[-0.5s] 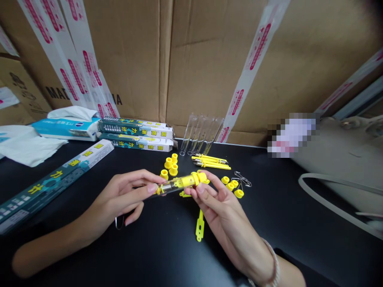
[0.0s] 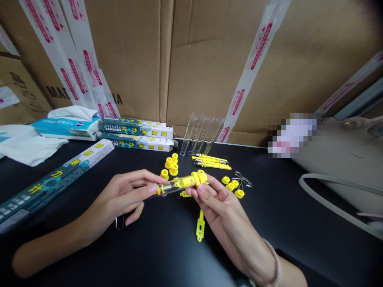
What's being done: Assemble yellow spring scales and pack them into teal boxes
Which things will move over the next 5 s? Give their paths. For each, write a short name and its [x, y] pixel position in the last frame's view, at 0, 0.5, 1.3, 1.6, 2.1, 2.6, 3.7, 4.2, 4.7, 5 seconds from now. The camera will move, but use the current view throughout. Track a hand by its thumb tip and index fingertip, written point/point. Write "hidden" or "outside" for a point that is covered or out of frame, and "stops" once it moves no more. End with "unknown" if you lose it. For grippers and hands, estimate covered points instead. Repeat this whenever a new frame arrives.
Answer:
left hand: [158, 184]/[167, 186] [159, 184]/[167, 186] [166, 190]/[168, 188] stops
right hand: [198, 184]/[200, 175] [199, 185]/[201, 180] [200, 183]/[204, 164] [202, 181]/[200, 163] [200, 181]/[201, 171] [201, 182]/[201, 167] [201, 183]/[199, 172] [200, 184]/[200, 177] [198, 186]/[199, 181] [200, 186]/[201, 179]

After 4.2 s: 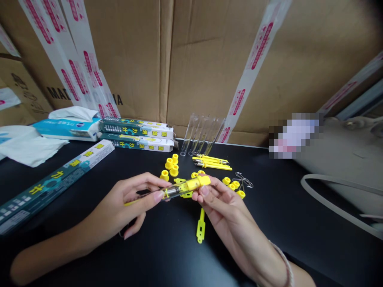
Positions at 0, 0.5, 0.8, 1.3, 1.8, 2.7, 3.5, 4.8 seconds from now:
right hand: [200, 185]/[200, 178] [199, 187]/[200, 182] [200, 187]/[202, 181] [201, 187]/[201, 178] [200, 186]/[204, 191] [199, 188]/[198, 173] [200, 188]/[203, 183] [201, 183]/[198, 171]

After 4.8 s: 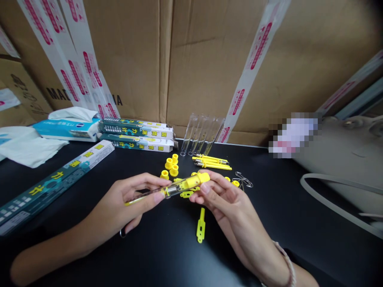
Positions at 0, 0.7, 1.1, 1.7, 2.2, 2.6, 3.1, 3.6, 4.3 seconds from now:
yellow and clear spring scale: [166, 192] [165, 192] [154, 196] [145, 178] [150, 184] [160, 190] [155, 187] [154, 189] [154, 194]
U-shaped metal wire handle: hidden hidden hidden hidden [231, 202] [234, 186] [227, 182] [233, 171] [194, 200]
left hand: [167, 191]/[167, 189] [164, 194]/[168, 187] [159, 206]/[162, 186] [145, 182]/[160, 177] [166, 193]/[167, 183] [179, 195]/[176, 188] [174, 191]/[178, 186] [174, 194]/[177, 187] [174, 197]/[179, 182]
right hand: [201, 183]/[198, 171] [201, 186]/[196, 174] [189, 200]/[188, 186] [223, 196]/[221, 198] [227, 192]/[229, 200] [232, 181]/[233, 192] [221, 181]/[216, 190] [225, 173]/[220, 178] [193, 188]/[188, 187]

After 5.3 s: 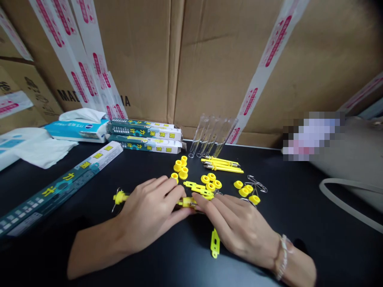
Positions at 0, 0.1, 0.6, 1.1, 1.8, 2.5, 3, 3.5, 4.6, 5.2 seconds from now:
yellow and clear spring scale: [160, 199] [162, 200] [161, 200] [163, 202] [162, 203] [161, 207] [165, 200] [163, 202] [167, 199] [182, 191]
U-shaped metal wire handle: [202, 209] [202, 210] [205, 210] [207, 209] [206, 210] [208, 211] [208, 209] [211, 208] [211, 200] [235, 190]
left hand: [190, 204]/[181, 203] [189, 205]/[182, 202] [193, 205]/[185, 202] [202, 205]/[187, 205] [198, 206]/[185, 206] [197, 207]/[185, 207] [199, 209]/[188, 200] [200, 213]/[199, 189] [194, 204]/[195, 186] [174, 192]/[176, 183]
right hand: [208, 211]/[196, 200] [208, 213]/[196, 201] [208, 208]/[200, 201] [208, 201]/[200, 202] [208, 201]/[200, 204] [214, 206]/[197, 198] [198, 223]/[195, 188] [204, 224]/[201, 190] [202, 210]/[201, 190] [224, 192]/[226, 180]

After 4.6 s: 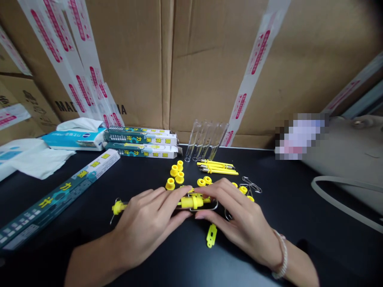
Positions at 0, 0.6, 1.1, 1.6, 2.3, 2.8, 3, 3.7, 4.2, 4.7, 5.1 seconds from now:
yellow and clear spring scale: [163, 205] [177, 196] [183, 185] [200, 186] [201, 179] [199, 175] [203, 174] [206, 185] [205, 187] [199, 187] [194, 180]
U-shaped metal wire handle: [205, 204] [226, 193] [229, 173] [239, 164] [237, 161] [237, 168] [240, 167] [235, 172] [221, 182] [235, 172] [230, 166]
left hand: [189, 209]/[190, 191] [170, 198]/[172, 189] [164, 198]/[161, 188] [168, 206]/[169, 188] [163, 195]/[163, 198] [150, 178]/[143, 189] [149, 178]/[142, 189] [161, 195]/[161, 200] [169, 204]/[162, 203] [167, 200]/[166, 197] [165, 195]/[163, 197]
right hand: [198, 214]/[196, 195] [218, 195]/[218, 184] [225, 176]/[222, 164] [236, 164]/[232, 164] [242, 158]/[236, 155] [242, 162]/[242, 170] [246, 159]/[245, 168] [239, 166]/[238, 164] [226, 179]/[234, 183] [242, 162]/[237, 164] [240, 158]/[224, 155]

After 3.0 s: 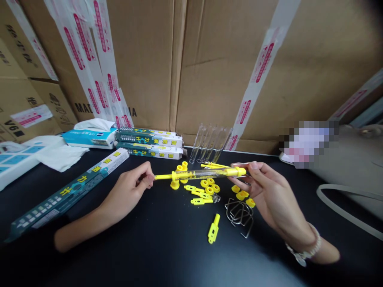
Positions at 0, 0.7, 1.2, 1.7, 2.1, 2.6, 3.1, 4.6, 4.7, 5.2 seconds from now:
yellow and clear spring scale: [207, 174] [210, 184] [208, 186] [203, 185] [198, 179] [199, 178] [197, 181] [233, 170] stops
U-shaped metal wire handle: [243, 168] [238, 173] [224, 182] [238, 173] [233, 168] [237, 164] [218, 171] [249, 159] stops
left hand: [156, 174]/[149, 185] [167, 191]/[166, 196] [174, 200]/[167, 199] [173, 196]/[172, 194] [171, 191]/[168, 193] [171, 194]/[169, 190] [174, 199]/[170, 195] [178, 145]/[177, 131] [181, 146]/[179, 133] [179, 146]/[179, 138]
right hand: [249, 161]/[248, 170] [241, 168]/[241, 166] [229, 180]/[236, 183] [244, 163]/[240, 166] [243, 160]/[228, 157] [247, 160]/[231, 155] [219, 176]/[222, 157] [243, 163]/[233, 151] [243, 162]/[233, 153] [241, 163]/[233, 147]

